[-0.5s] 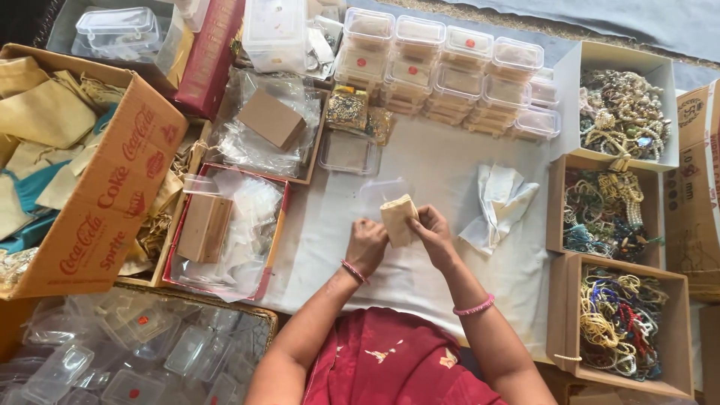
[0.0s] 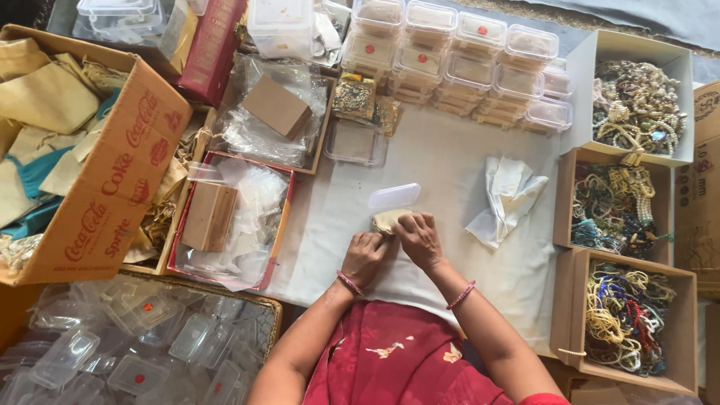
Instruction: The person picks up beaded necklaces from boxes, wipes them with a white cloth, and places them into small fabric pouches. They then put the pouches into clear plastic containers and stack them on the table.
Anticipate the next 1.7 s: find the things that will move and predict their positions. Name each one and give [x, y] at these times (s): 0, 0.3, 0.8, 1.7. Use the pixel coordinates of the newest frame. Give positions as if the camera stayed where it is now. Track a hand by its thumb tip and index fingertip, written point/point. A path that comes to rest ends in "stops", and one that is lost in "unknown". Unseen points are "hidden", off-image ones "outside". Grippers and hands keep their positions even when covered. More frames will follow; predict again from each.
right hand: [400, 231]/[395, 226] [396, 246]/[393, 235] [392, 246]/[396, 239] [403, 252]/[401, 230]

